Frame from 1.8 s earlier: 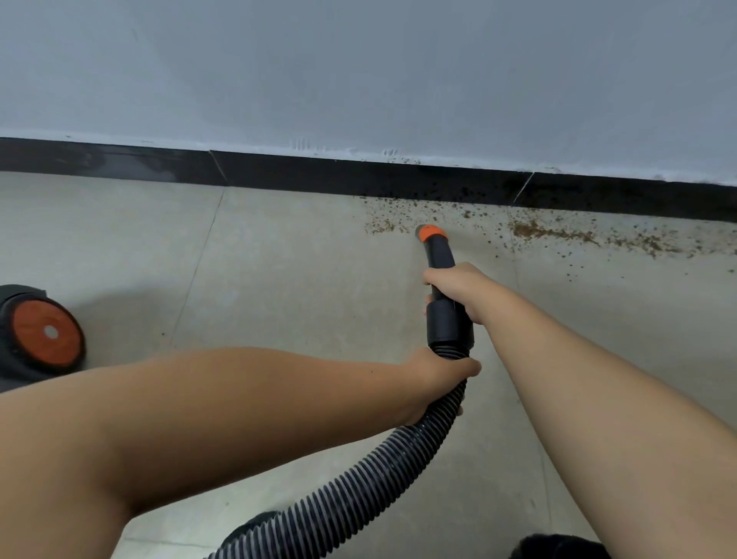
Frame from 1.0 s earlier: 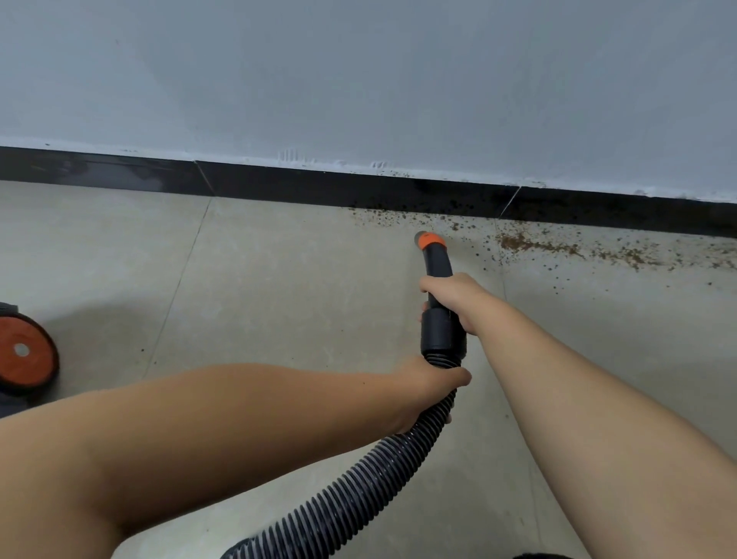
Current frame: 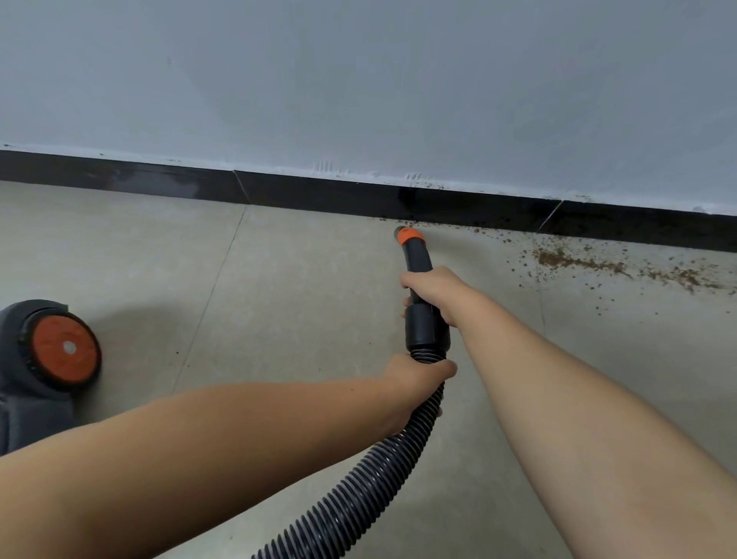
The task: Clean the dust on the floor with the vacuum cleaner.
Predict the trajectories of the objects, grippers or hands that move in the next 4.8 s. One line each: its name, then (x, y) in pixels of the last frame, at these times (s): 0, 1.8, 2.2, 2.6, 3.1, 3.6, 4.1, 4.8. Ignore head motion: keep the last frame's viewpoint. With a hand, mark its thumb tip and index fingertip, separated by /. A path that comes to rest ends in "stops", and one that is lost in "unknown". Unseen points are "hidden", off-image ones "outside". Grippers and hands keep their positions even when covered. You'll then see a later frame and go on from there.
black vacuum hose with orange-tipped nozzle: (426, 328) (404, 316) (459, 353) (549, 422) (638, 457) (706, 440) (704, 437) (672, 402)
left hand: (454, 369)/(441, 375) (426, 351)/(417, 357) unknown
right hand: (402, 285)/(410, 284) (381, 276)/(389, 273) (423, 306)/(431, 302) (515, 358)/(523, 358) (609, 390)/(617, 394) (669, 379)/(672, 377) (660, 373)/(660, 371) (621, 349)/(628, 346)

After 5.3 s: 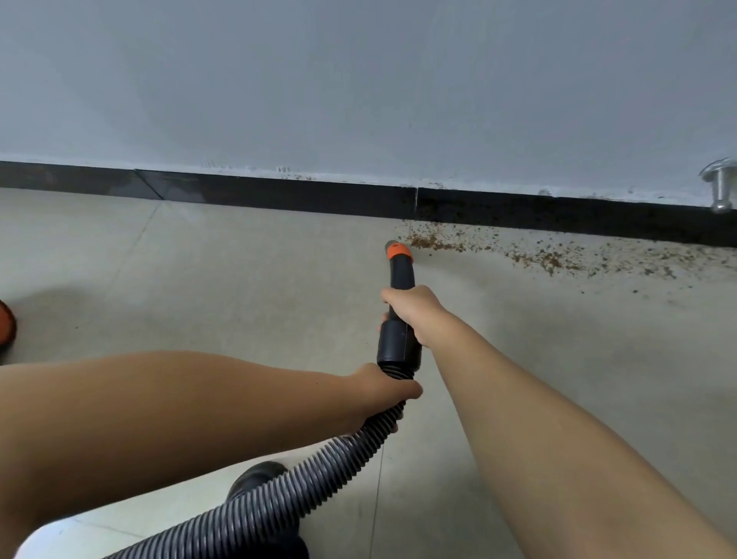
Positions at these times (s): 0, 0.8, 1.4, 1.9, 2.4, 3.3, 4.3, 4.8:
black vacuum hose with orange-tipped nozzle: (398, 345) (463, 337) (457, 332) (481, 320) (435, 318) (494, 367) (533, 364) (563, 366)
left hand: (420, 391)/(406, 392) (481, 383)/(470, 381) (471, 379)/(461, 376) (494, 365)/(479, 362) (452, 359)/(441, 358) (513, 421)/(499, 420) (544, 414)/(533, 410) (591, 421)/(574, 415)
right hand: (383, 302)/(391, 300) (446, 293)/(454, 292) (445, 288)/(452, 288) (470, 279)/(476, 281) (418, 276)/(425, 276) (474, 318)/(480, 319) (518, 311)/(528, 316) (538, 314)/(542, 315)

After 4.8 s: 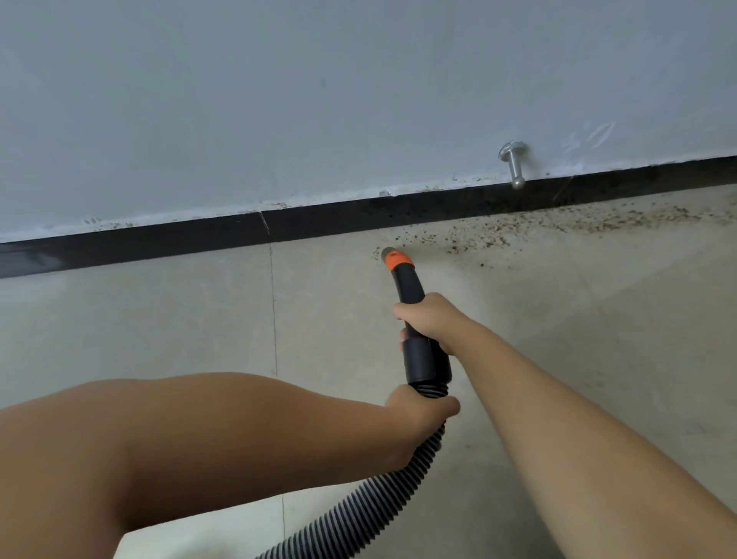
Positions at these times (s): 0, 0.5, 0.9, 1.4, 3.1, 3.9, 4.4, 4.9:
black vacuum hose with orange-tipped nozzle: (426, 362) (466, 336) (458, 309) (437, 323) (596, 364) (595, 362) (619, 371) (662, 371)
left hand: (454, 409)/(441, 408) (496, 376)/(485, 377) (497, 344)/(481, 347) (477, 362)/(462, 362) (627, 410)/(613, 410) (640, 407)/(621, 411) (680, 408)/(665, 414) (723, 413)/(707, 419)
right hand: (397, 317)/(403, 315) (441, 291)/(446, 291) (426, 274)/(429, 270) (399, 289)/(403, 284) (560, 321)/(567, 322) (553, 318)/(556, 316) (572, 331)/(566, 328) (611, 329)/(616, 328)

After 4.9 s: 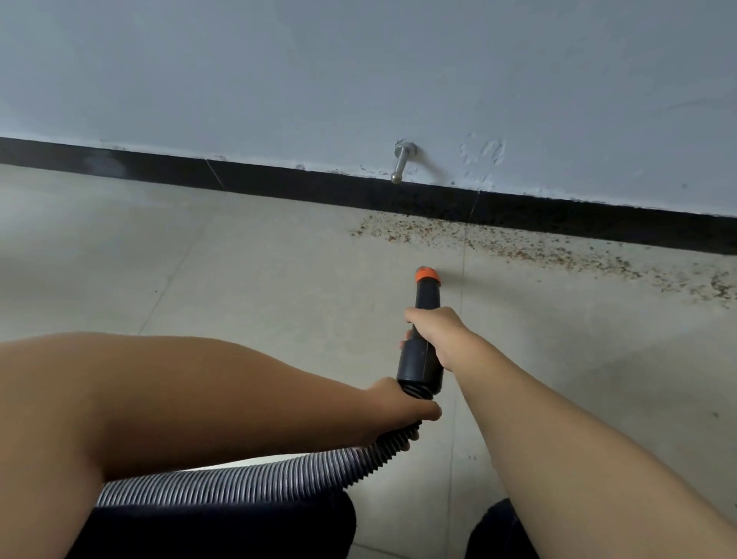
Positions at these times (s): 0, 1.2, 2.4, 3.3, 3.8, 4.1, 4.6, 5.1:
black vacuum hose with orange-tipped nozzle: (420, 364) (442, 321) (448, 328) (364, 296) (450, 312) (451, 303) (380, 297) (460, 301)
left hand: (438, 412)/(422, 412) (451, 362)/(437, 362) (461, 370)/(447, 368) (379, 330)/(371, 332) (463, 352)/(450, 352) (465, 340)/(451, 342) (397, 331)/(388, 334) (470, 338)/(456, 338)
right hand: (406, 319)/(414, 320) (431, 286)/(439, 288) (435, 290)/(441, 291) (345, 263)/(352, 262) (435, 277)/(442, 279) (435, 270)/(444, 269) (364, 265)/(372, 263) (446, 267)/(453, 269)

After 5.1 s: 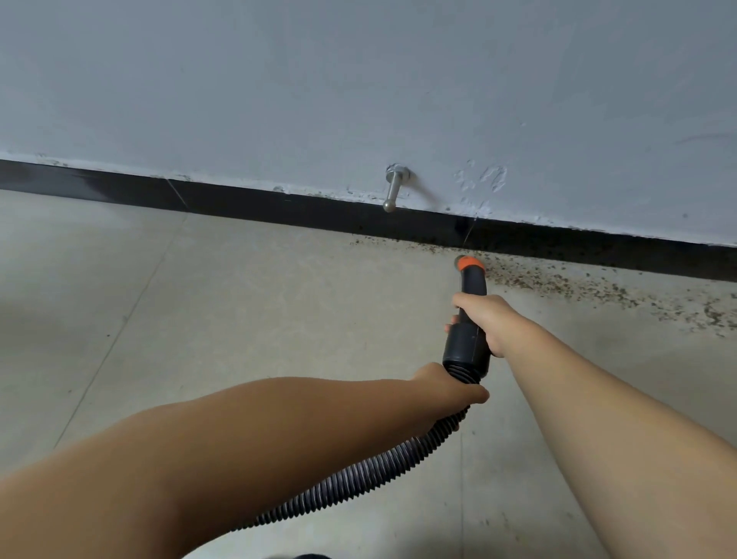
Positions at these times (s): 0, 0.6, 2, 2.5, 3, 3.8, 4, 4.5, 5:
black vacuum hose with orange-tipped nozzle: (466, 348) (407, 340) (463, 338) (369, 354) (498, 399) (607, 427) (571, 414) (655, 443) (623, 419)
left hand: (483, 397)/(467, 393) (425, 385)/(416, 383) (478, 383)/(466, 381) unknown
right hand: (448, 307)/(454, 307) (387, 300)/(393, 299) (445, 299)/(453, 298) (336, 318)/(342, 314) (466, 348)/(470, 350) (573, 372)/(581, 371) (535, 365)/(534, 359) (616, 387)/(615, 383) (586, 369)/(586, 365)

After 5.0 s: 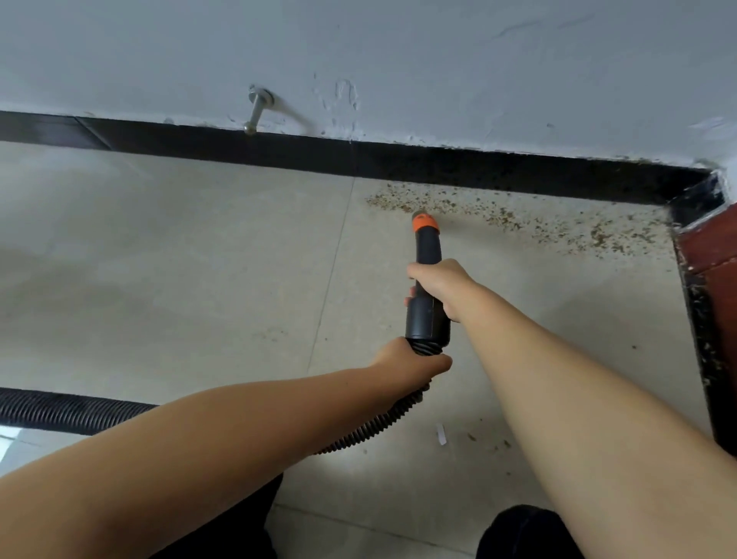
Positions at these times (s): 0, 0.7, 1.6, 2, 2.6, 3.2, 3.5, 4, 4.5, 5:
black vacuum hose with orange-tipped nozzle: (427, 320) (449, 321) (399, 289) (470, 310) (433, 291) (478, 295) (493, 286) (425, 281) (418, 290) (472, 293)
left hand: (445, 362)/(432, 361) (463, 364)/(453, 360) (418, 324)/(407, 325) (482, 353)/(471, 349) (448, 329)/(437, 328) (489, 336)/(478, 332) (497, 326)/(485, 322) (437, 318)/(427, 315) (433, 327)/(423, 325) (480, 334)/(468, 333)
right hand: (408, 278)/(416, 276) (430, 278)/(435, 277) (377, 251)/(384, 249) (454, 267)/(460, 267) (415, 252)/(421, 250) (464, 253)/(469, 254) (485, 247)/(491, 247) (411, 241)/(418, 241) (397, 252)/(403, 250) (463, 252)/(468, 253)

